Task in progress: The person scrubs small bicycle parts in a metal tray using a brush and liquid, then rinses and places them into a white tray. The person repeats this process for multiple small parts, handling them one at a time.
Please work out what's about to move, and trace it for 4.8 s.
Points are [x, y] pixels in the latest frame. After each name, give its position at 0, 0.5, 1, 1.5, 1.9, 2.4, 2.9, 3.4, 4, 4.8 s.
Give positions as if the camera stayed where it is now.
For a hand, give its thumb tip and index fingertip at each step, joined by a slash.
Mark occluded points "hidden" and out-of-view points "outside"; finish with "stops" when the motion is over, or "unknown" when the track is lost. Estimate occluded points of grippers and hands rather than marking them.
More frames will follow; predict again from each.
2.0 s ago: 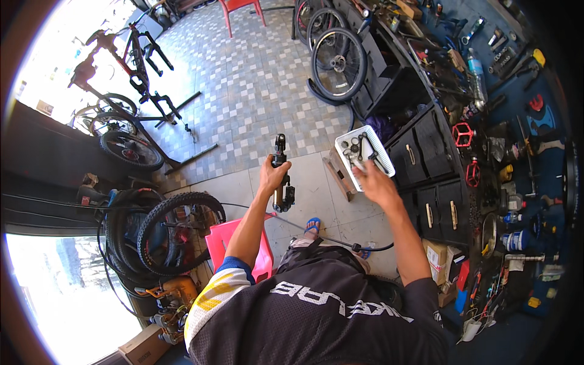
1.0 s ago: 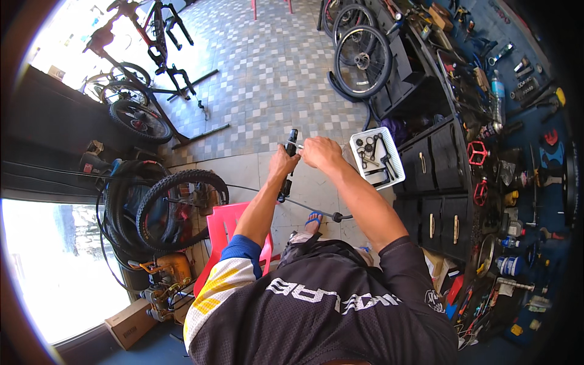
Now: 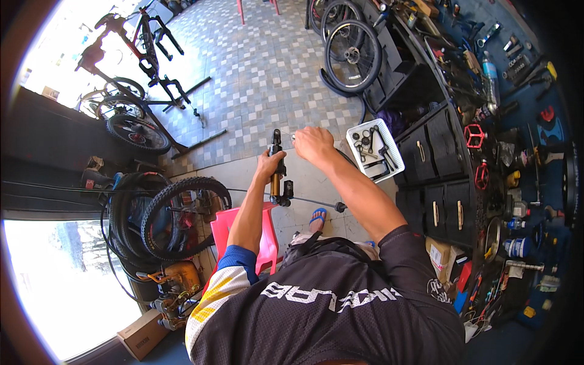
black and gold rear shock absorber: [276, 168] [275, 171] [277, 169] [279, 169] [289, 164] [287, 169] [283, 171] [290, 172] [305, 171] [301, 168]
air blow gun with hose: [297, 139] [295, 139] [297, 140] [313, 134] [316, 133] [302, 148] [300, 138] [311, 142] [327, 152] [323, 153]
left hand: [285, 153]/[280, 154] [285, 157]/[279, 155] [286, 158]/[277, 156] [275, 153]/[285, 158] [288, 149]/[293, 151] [299, 154]/[289, 157] [295, 156]/[285, 157] [303, 160]/[291, 158] [317, 161]/[306, 159] [314, 163]/[301, 156]
right hand: [297, 144]/[302, 145] [293, 144]/[302, 143] [297, 146]/[306, 146] [314, 141]/[320, 141] [317, 142]/[323, 141] [306, 154]/[313, 154] [301, 147]/[310, 148] [315, 144]/[319, 147] [329, 153]/[338, 153] [328, 157]/[332, 157]

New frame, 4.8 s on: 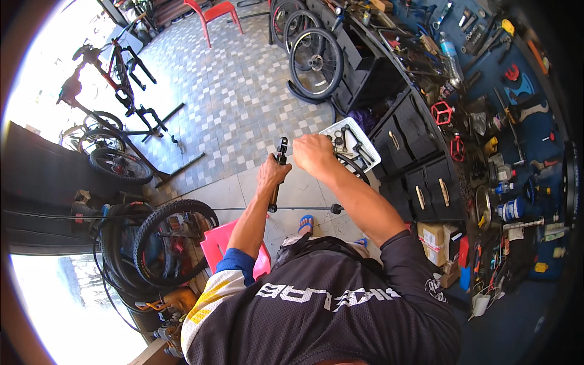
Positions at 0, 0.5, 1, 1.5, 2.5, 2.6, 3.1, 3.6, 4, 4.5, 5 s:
black and gold rear shock absorber: [277, 174] [273, 171] [273, 179] [279, 172] [390, 182] [402, 185] [434, 193] [448, 179] [461, 154] [433, 153] [470, 157]
air blow gun with hose: [293, 153] [291, 157] [297, 151] [342, 135] [445, 201] [446, 195] [436, 178] hidden hidden hidden hidden
left hand: [288, 167]/[276, 163] [283, 169]/[270, 163] [284, 173]/[272, 169] [293, 165]/[281, 162] [402, 192]/[390, 181] [413, 196]/[401, 185] [445, 201]/[433, 188] [446, 191]/[441, 173] [457, 168]/[456, 150] [433, 167]/[442, 164] [471, 174]/[471, 157]
right hand: [299, 155]/[302, 155] [296, 159]/[302, 159] [302, 155]/[307, 155] [338, 141]/[344, 132] [436, 203]/[440, 202] [439, 196]/[441, 197] [427, 178]/[428, 181] [466, 177]/[464, 172] [477, 152]/[475, 149] [452, 189]/[452, 182] [482, 148]/[483, 149]

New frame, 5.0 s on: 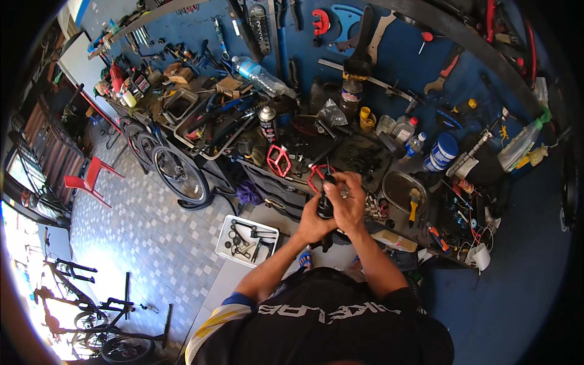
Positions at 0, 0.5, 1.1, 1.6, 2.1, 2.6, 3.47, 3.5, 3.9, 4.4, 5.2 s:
black and gold rear shock absorber: [326, 206] [297, 210] [315, 211] [278, 144] [226, 47] [227, 42] [269, 70] [273, 70] [277, 61] [283, 62] [283, 62]
yellow-handled brush: [413, 206] [413, 206] [413, 206] [413, 206] [413, 206] [413, 206] [413, 206] [413, 206] [413, 206] [414, 206] [427, 196]
left hand: [343, 218]/[334, 193] [299, 227]/[317, 213] [321, 223]/[329, 199] [285, 138]/[284, 123] [239, 26]/[235, 35] [245, 22]/[243, 32] [278, 52]/[281, 54] [280, 52]/[283, 53] [284, 49]/[278, 46] [381, 157]/[382, 146] [396, 181]/[395, 180]
right hand: [330, 188]/[334, 183] [335, 237]/[338, 226] [348, 214]/[353, 203] [385, 192]/[387, 186] [395, 214]/[396, 214] [393, 218]/[394, 217] [394, 229]/[397, 228] [395, 229]/[398, 229] [414, 226]/[418, 226] [410, 219]/[418, 210] [428, 196]/[429, 191]

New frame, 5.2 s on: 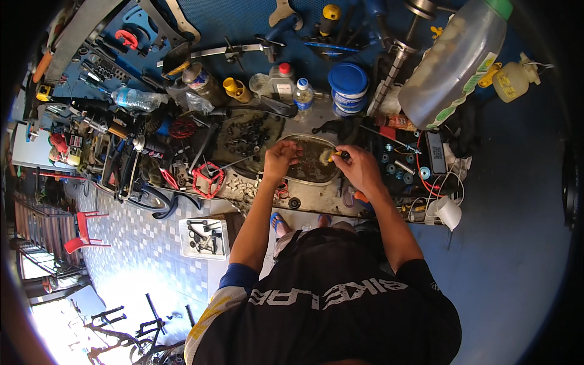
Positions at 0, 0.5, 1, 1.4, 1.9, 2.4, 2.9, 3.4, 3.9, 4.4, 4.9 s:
yellow-handled brush: [335, 156] [328, 160] [331, 164] [334, 164] [325, 165] stops
small metal part: [294, 156] [289, 156] [294, 158] [292, 160] [309, 157] stops
left hand: [294, 147]/[295, 144] [289, 142]/[293, 147] [296, 146]/[297, 148] [298, 146]/[298, 142] [298, 144]/[307, 146] [304, 152]/[308, 150] [306, 151]/[309, 148] [304, 150]/[309, 148] [301, 149]/[308, 148] [302, 153]/[304, 152] [307, 157]/[306, 155]
right hand: [333, 158]/[338, 149] [326, 162]/[336, 155] [323, 166]/[328, 157] [327, 167]/[331, 157] [317, 161]/[318, 154] stops

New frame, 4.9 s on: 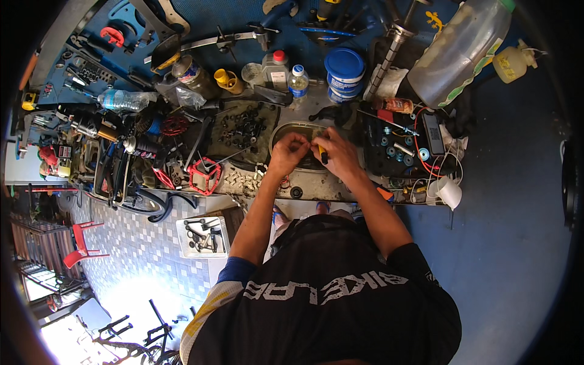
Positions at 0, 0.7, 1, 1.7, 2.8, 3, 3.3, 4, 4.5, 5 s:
yellow-handled brush: [322, 151] [331, 146] [327, 149] [326, 147] [324, 147] [327, 147] [324, 150] [331, 143] [338, 141] [342, 143]
small metal part: [308, 145] [310, 147] [307, 149] [308, 144] [307, 145] [307, 145] [306, 146] [295, 145] stops
left hand: [306, 144]/[305, 142] [301, 144]/[306, 143] [302, 147]/[305, 142] [305, 147]/[306, 143] [303, 142]/[300, 138] [291, 134]/[295, 140] [297, 142]/[299, 142] [295, 146]/[293, 139] [296, 143]/[294, 138] [299, 148]/[298, 142]
right hand: [314, 150]/[315, 144] [319, 146]/[318, 141] [317, 148]/[318, 143] [315, 148]/[315, 141] [314, 149]/[315, 144] [314, 147]/[315, 143] [313, 151]/[314, 144] [315, 145]/[314, 139] [325, 139]/[324, 137] [324, 142]/[331, 144]

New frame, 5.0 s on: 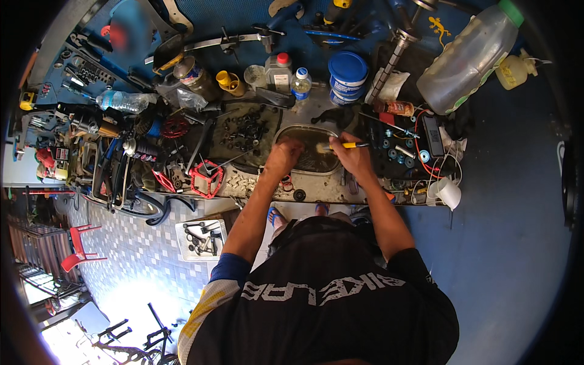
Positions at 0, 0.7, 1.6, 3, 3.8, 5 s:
yellow-handled brush: [344, 146] [332, 141] [334, 147] [342, 148] [321, 149] [330, 145]
left hand: [301, 150]/[300, 145] [301, 152]/[301, 149] [299, 148]/[296, 141] [293, 142]/[293, 142] [294, 149]/[292, 145] [297, 152]/[297, 148]
right hand: [326, 145]/[333, 147] [320, 134]/[328, 139] [318, 143]/[320, 143] [330, 145]/[331, 145] [313, 149]/[314, 140] [314, 148]/[316, 141]

